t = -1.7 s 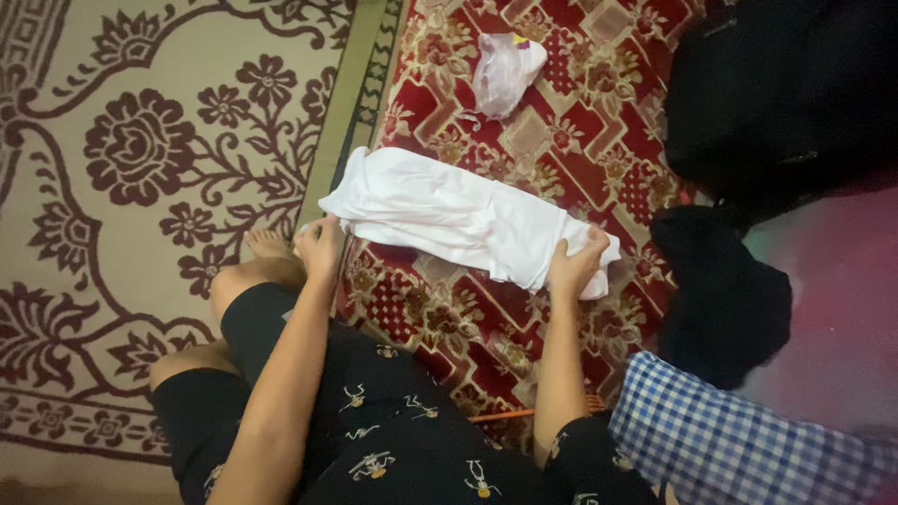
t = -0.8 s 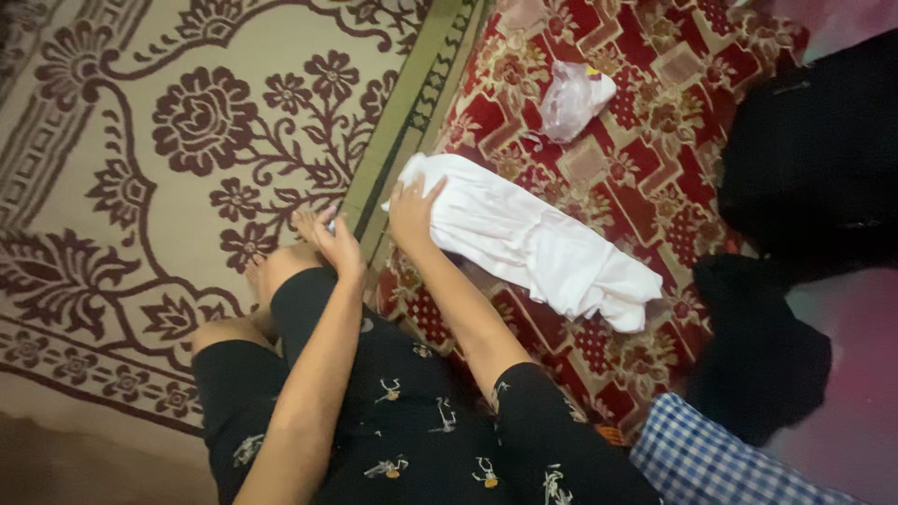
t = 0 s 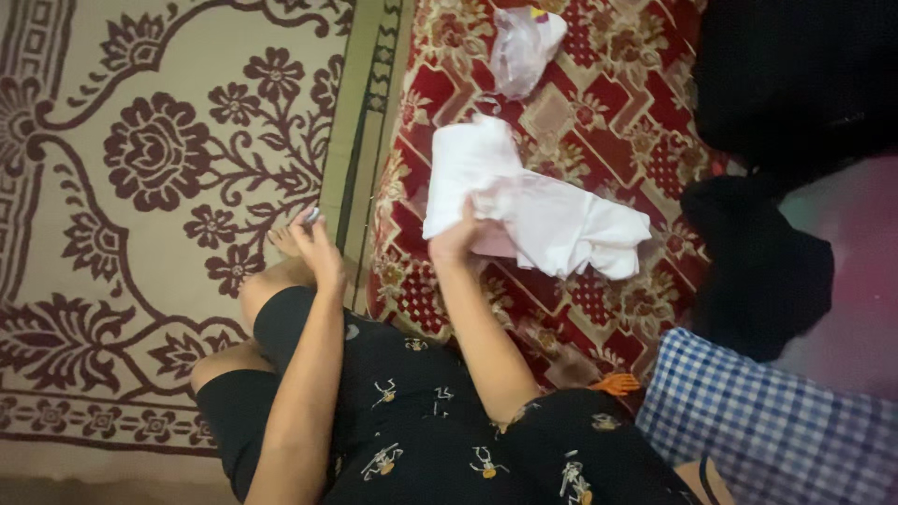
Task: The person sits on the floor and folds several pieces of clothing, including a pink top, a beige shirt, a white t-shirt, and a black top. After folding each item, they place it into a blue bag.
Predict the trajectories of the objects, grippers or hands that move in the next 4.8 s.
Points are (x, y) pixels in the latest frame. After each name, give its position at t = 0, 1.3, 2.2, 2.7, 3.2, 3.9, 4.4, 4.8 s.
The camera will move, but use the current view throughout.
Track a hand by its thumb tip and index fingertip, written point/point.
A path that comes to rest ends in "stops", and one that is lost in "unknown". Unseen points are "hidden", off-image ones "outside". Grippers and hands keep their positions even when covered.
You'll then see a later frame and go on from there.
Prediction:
white t-shirt with blue lettering: (522, 208) (539, 215) (585, 223) (587, 224) (587, 226) (10, 160) outside outside
left hand: (319, 219)/(311, 210) (400, 230)/(387, 204) (407, 231)/(397, 205) (406, 233)/(396, 206) (392, 218)/(369, 191) outside/(38, 165) outside outside
right hand: (468, 196)/(477, 192) (448, 195)/(463, 170) (643, 246)/(680, 242) (543, 217)/(575, 187) (529, 210)/(575, 180) (140, 132)/(54, 108) outside outside

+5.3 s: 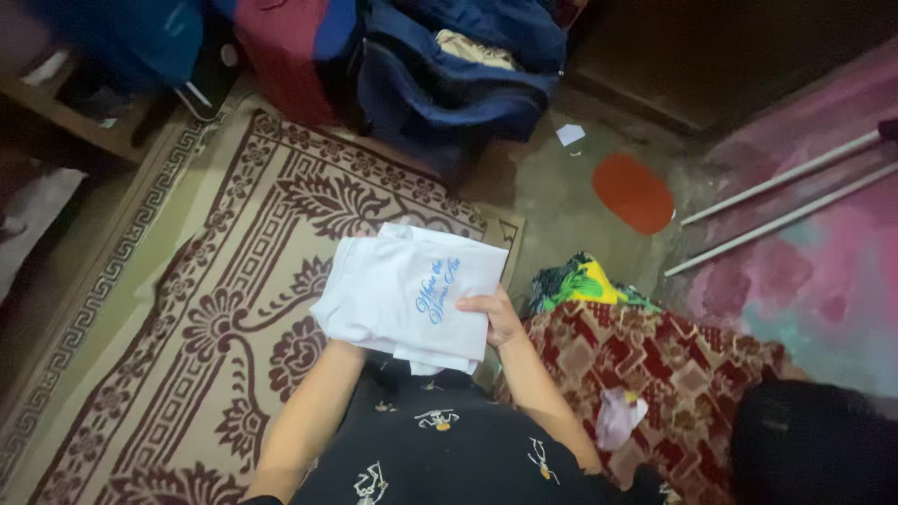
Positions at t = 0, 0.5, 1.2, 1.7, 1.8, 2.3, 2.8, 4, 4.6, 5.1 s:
white t-shirt with blue lettering: (413, 296) (453, 96) (489, 62) (480, 53) (481, 68) (486, 17) hidden hidden hidden hidden
left hand: (350, 240)/(403, 226) (374, 36)/(429, 31) outside (463, 44)/(454, 46) (462, 43)/(452, 46) (417, 42)/(387, 36) (323, 159)/(276, 187) outside outside outside
right hand: (463, 305)/(457, 272) (498, 125)/(493, 105) (511, 70)/(518, 74) (470, 62)/(493, 52) (469, 70)/(493, 63) (434, 39)/(442, 2) (288, 97)/(234, 60) outside outside outside

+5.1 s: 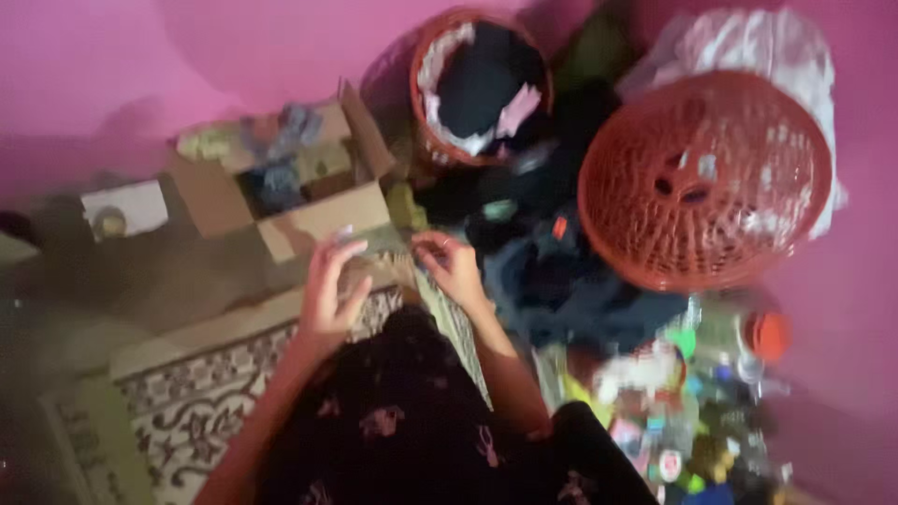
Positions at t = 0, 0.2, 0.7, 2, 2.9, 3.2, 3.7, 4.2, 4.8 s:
black long-sleeved top: (484, 81) (484, 81) (487, 64) outside outside outside outside outside outside
left hand: (367, 279)/(358, 244) (400, 206)/(392, 174) (389, 200)/(377, 178) outside outside outside outside outside outside
right hand: (426, 254)/(422, 241) (441, 157)/(440, 152) (457, 113)/(465, 106) outside outside outside outside outside outside

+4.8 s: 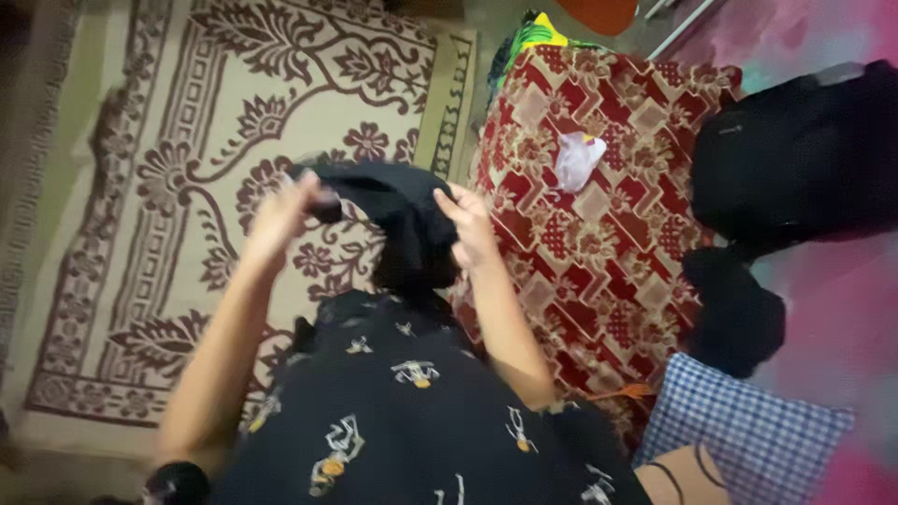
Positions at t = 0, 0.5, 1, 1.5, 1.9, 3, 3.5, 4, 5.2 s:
black long-sleeved top: (404, 213) (381, 274) (360, 277) (342, 214) (388, 233) (815, 207) (571, 239) (572, 242) (570, 255)
left hand: (308, 183)/(325, 202) (369, 276)/(364, 245) (315, 246)/(317, 244) (171, 207)/(195, 211) (233, 174)/(249, 182) (714, 63)/(717, 56) (497, 220)/(509, 183) (485, 270)/(492, 237) (519, 298)/(521, 285)
right hand: (436, 200)/(425, 192) (394, 295)/(375, 248) (392, 255)/(379, 234) (488, 237)/(474, 198) (554, 259)/(554, 234) (767, 339)/(787, 334) (512, 317)/(515, 300) (566, 325)/(573, 317) (606, 340)/(611, 325)

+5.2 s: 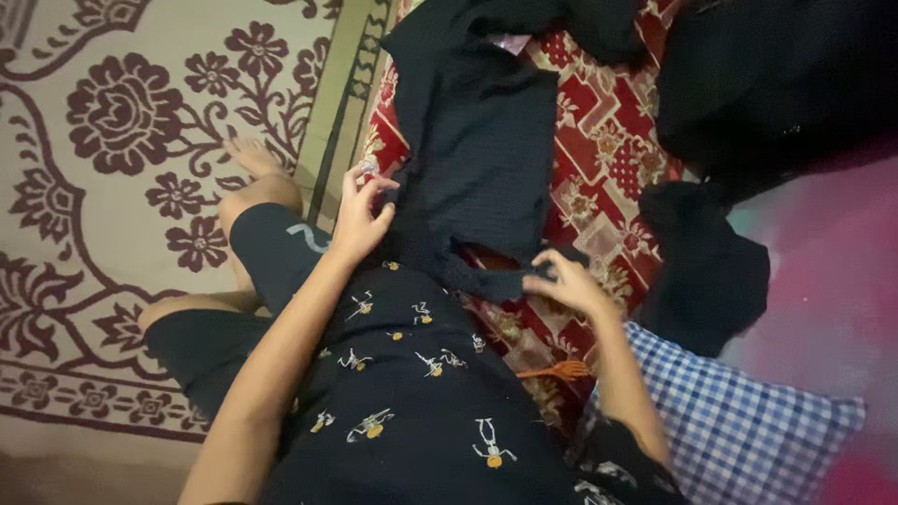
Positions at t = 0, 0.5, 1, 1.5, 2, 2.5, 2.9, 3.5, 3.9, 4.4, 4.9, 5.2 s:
black long-sleeved top: (474, 147) (493, 182) (507, 148) (497, 95) (492, 51) (493, 48) (504, 138) (498, 149) (493, 116) (499, 106) (509, 152) (515, 164)
left hand: (390, 206)/(393, 186) (406, 221)/(404, 189) (481, 234)/(476, 166) (427, 211)/(423, 197) (429, 124)/(408, 91) (423, 83)/(410, 79) (429, 183)/(419, 176) (429, 170)/(421, 162) (429, 106)/(416, 99) (454, 176)/(449, 175) (458, 263)/(453, 248) (457, 263)/(451, 256)
right hand: (525, 284)/(536, 265) (639, 313)/(640, 294) (646, 312)/(625, 249) (685, 136)/(666, 117) (567, 40)/(592, 12) (518, 186)/(518, 178) (551, 293)/(547, 290) (572, 71)/(575, 77) outside (523, 224)/(533, 177) (580, 277)/(555, 268) (581, 233)/(574, 225)

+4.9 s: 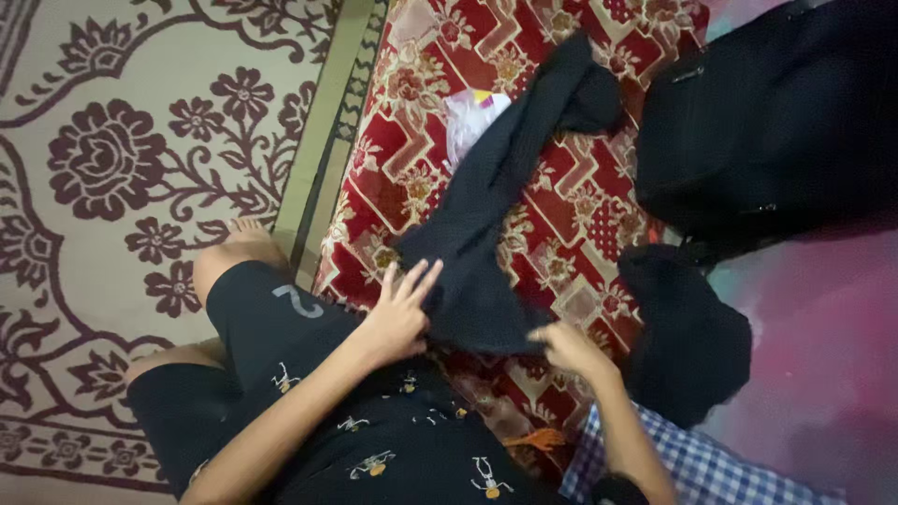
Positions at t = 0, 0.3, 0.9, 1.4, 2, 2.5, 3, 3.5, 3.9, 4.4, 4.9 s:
black long-sleeved top: (474, 238) (478, 254) (478, 231) (474, 224) (466, 231) (462, 219) (448, 242) (440, 237) (344, 213) outside outside
left hand: (422, 349)/(417, 332) (421, 348)/(417, 338) (386, 272)/(384, 255) (356, 253)/(361, 243) (348, 252)/(355, 246) (355, 255)/(361, 250) (374, 264)/(378, 251) (390, 262)/(390, 245) (289, 202)/(263, 173) outside outside
right hand: (553, 351)/(529, 339) (552, 311)/(546, 300) (423, 356)/(417, 292) (440, 323)/(406, 291) (503, 218)/(521, 201) (432, 291)/(415, 264) (498, 198)/(504, 183) (408, 269)/(420, 219) (389, 192)/(383, 192) outside outside

